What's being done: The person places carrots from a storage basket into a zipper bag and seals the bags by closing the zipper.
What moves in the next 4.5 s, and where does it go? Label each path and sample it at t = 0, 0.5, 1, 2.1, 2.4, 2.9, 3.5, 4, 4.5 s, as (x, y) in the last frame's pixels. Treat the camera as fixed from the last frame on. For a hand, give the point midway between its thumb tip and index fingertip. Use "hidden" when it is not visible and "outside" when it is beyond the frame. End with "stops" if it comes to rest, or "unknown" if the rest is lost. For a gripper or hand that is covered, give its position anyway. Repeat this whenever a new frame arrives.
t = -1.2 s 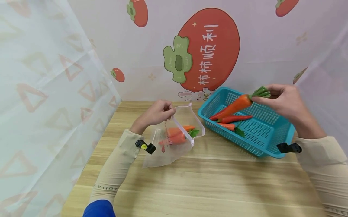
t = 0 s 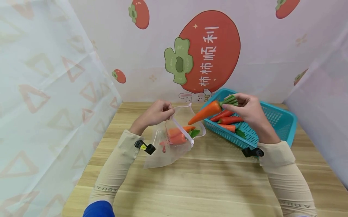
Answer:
thick carrot with green stalks: (210, 110) (197, 118) (190, 125) (166, 140) stops
right hand: (225, 103) (210, 110) (202, 115) (216, 106) (226, 106) (232, 116) (235, 128) stops

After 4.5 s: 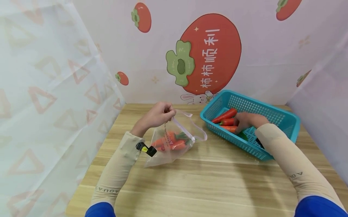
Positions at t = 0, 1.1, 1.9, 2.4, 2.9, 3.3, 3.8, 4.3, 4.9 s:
slender carrot with green leaves: (231, 129) (235, 115) (231, 113) (219, 117) (208, 117) (201, 118) (192, 120) (187, 121) (181, 139)
left hand: (173, 115) (167, 112) (165, 111) (165, 110) (165, 110) (165, 109) (168, 111) stops
right hand: (237, 131) (245, 116) (243, 114) (233, 116) (221, 117) (212, 118) (203, 118) (196, 121) (191, 120)

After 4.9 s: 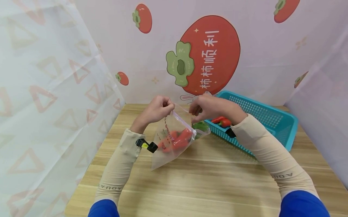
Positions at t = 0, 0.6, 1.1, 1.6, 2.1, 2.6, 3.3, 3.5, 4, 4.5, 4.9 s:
slender carrot with green leaves: (182, 137) (168, 150) (166, 150) (166, 150) (165, 151) (166, 150) (166, 150) (166, 151) (165, 152) (162, 152) (162, 152)
right hand: (191, 119) (209, 112) (225, 110) (237, 111) (244, 115) (246, 118) (248, 124) (249, 125) (249, 122) (249, 120) (252, 118)

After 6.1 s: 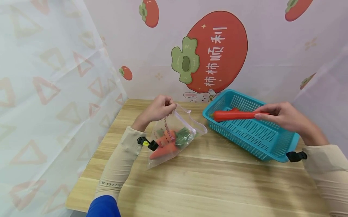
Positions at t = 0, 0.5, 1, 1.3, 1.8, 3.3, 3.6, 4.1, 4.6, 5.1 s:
red chili pepper: (235, 115) (225, 116) (214, 117) (208, 116) (201, 119) (183, 132) (174, 139) stops
right hand: (258, 116) (247, 115) (234, 114) (228, 114) (218, 116) (196, 125) (195, 123) (213, 110) (227, 106) (237, 110)

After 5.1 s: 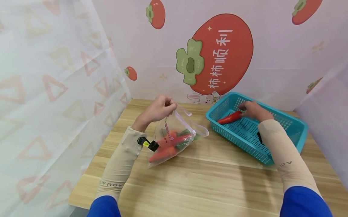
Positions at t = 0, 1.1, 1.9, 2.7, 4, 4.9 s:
red chili pepper: (231, 118) (233, 122) (237, 127) (242, 121) (250, 112) (233, 117)
right hand: (241, 113) (244, 121) (246, 127) (254, 119) (267, 111) (249, 115)

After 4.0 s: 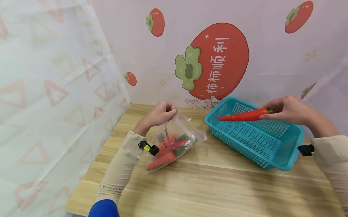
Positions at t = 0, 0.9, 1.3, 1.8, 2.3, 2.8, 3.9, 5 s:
translucent zipper bag: (172, 142) (174, 142) (174, 142) (175, 142) (176, 143) (176, 142) (181, 141) (187, 139)
slender carrot with green leaves: (163, 160) (165, 160) (165, 159) (165, 160) (166, 160) (166, 161) (172, 160) (174, 158)
red chili pepper: (173, 146) (175, 145) (176, 146) (175, 146) (175, 146) (175, 147) (176, 148) (182, 146)
red chili pepper: (246, 116) (229, 121) (219, 123) (209, 125) (204, 127) (201, 130) (179, 135) (189, 135)
left hand: (173, 114) (176, 115) (177, 115) (177, 115) (178, 115) (178, 116) (180, 113) (184, 112)
right hand: (263, 115) (246, 119) (235, 120) (223, 123) (217, 126) (212, 129) (204, 126) (205, 126)

